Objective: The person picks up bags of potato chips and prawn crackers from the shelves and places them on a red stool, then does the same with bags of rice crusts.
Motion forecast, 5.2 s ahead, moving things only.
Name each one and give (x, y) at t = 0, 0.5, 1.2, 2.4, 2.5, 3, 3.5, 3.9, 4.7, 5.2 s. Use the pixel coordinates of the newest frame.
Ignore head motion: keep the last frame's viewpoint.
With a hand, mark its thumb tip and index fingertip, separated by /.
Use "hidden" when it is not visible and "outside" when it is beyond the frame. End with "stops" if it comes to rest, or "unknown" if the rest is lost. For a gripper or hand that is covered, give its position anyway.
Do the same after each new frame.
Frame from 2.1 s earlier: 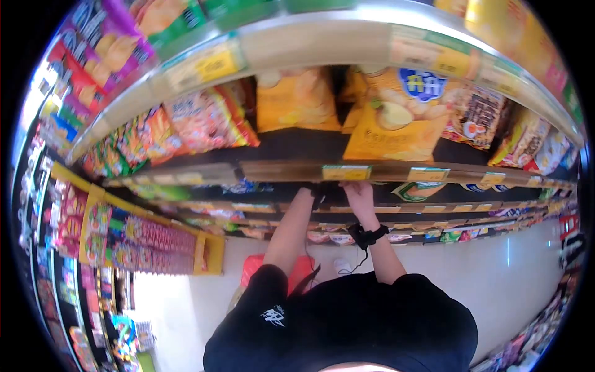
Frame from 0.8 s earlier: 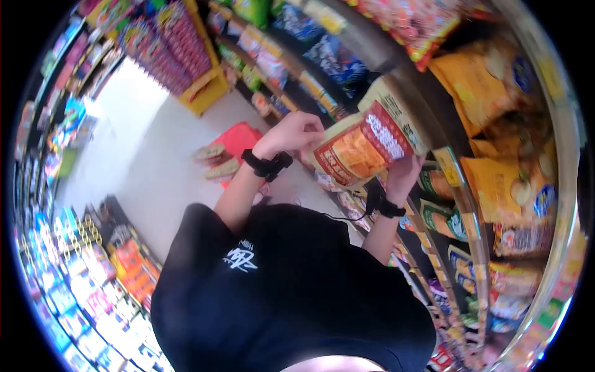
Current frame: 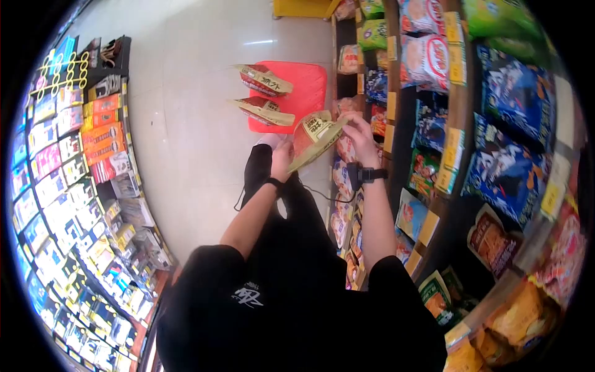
tan and red rice crust bag: (314, 138) (307, 114) (309, 85) stops
tan and red rice crust bag: (493, 242) (493, 242) (493, 242) hidden hidden hidden (447, 260) (448, 278) (388, 227) (325, 181)
left hand: (298, 148)/(296, 144) (295, 127)/(289, 125) (318, 105)/(310, 103) (478, 233)/(480, 227) (481, 229)/(483, 223) (484, 237)/(482, 232) (479, 250)/(479, 239) (457, 248)/(454, 240) (353, 195)/(354, 195) (299, 181)/(299, 164)
right hand: (344, 125)/(344, 122) (330, 101)/(326, 96) (319, 60)/(311, 54) (479, 264)/(483, 264) (482, 262)/(485, 262) (473, 261)/(476, 260) (460, 269)/(463, 267) (460, 300)/(459, 296) (423, 241)/(418, 235) (367, 184)/(365, 176)

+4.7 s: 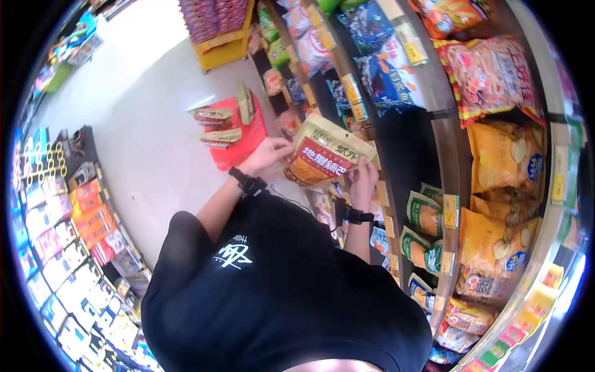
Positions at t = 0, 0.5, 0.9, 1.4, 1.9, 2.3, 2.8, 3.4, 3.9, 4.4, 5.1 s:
tan and red rice crust bag: (325, 155) (270, 151) (252, 142) (258, 126) hidden hidden hidden (254, 129) (254, 130) (326, 147) (381, 187)
blue and white snack bag: (390, 79) (390, 79) (390, 79) (390, 79) (390, 79) (390, 92) (388, 83) stops
left hand: (292, 148)/(294, 150) (257, 165)/(252, 154) (244, 158)/(242, 153) (252, 157)/(249, 159) (368, 86)/(376, 80) (408, 76)/(413, 68) (361, 110)/(364, 106) (234, 170)/(234, 169) (241, 186)/(242, 185) (289, 140)/(294, 126) (326, 156)/(329, 157)
right hand: (362, 155)/(357, 155) (299, 139)/(296, 135) (274, 129)/(271, 128) (288, 128)/(286, 113) (398, 109)/(416, 93) (414, 106)/(415, 96) (396, 120)/(397, 109) (282, 124)/(282, 113) (280, 130)/(280, 128) (352, 170)/(352, 168) (414, 208)/(415, 205)

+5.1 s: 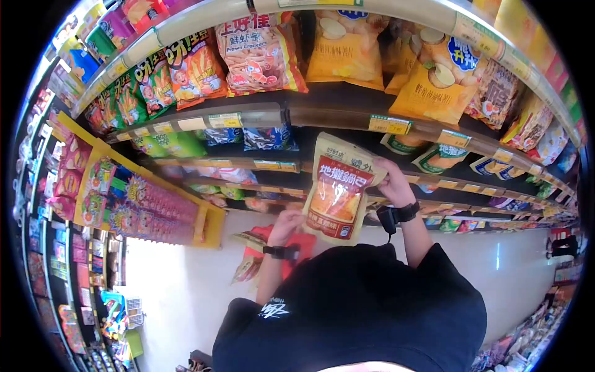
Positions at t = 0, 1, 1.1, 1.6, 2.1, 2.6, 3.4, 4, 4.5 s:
tan and red rice crust bag: (339, 189) (345, 154) (346, 149) (343, 139) hidden hidden (323, 121) stops
tan and red rice crust bag: (247, 271) (247, 271) (247, 271) (247, 271) (247, 271) (247, 271) (247, 271) (256, 281) (264, 278)
left hand: (303, 217)/(305, 214) (321, 162)/(319, 164) (322, 153)/(321, 153) (322, 129)/(322, 128) (326, 125)/(316, 117) (343, 114)/(339, 108) (309, 196)/(312, 195) (274, 298)/(274, 296) (266, 285)/(255, 280)
right hand: (377, 161)/(376, 158) (372, 127)/(373, 112) (374, 117)/(378, 102) (369, 101)/(376, 89) (360, 100)/(366, 88) (354, 90)/(360, 82) (328, 158)/(331, 148) (264, 267)/(257, 259) (273, 272)/(271, 265)

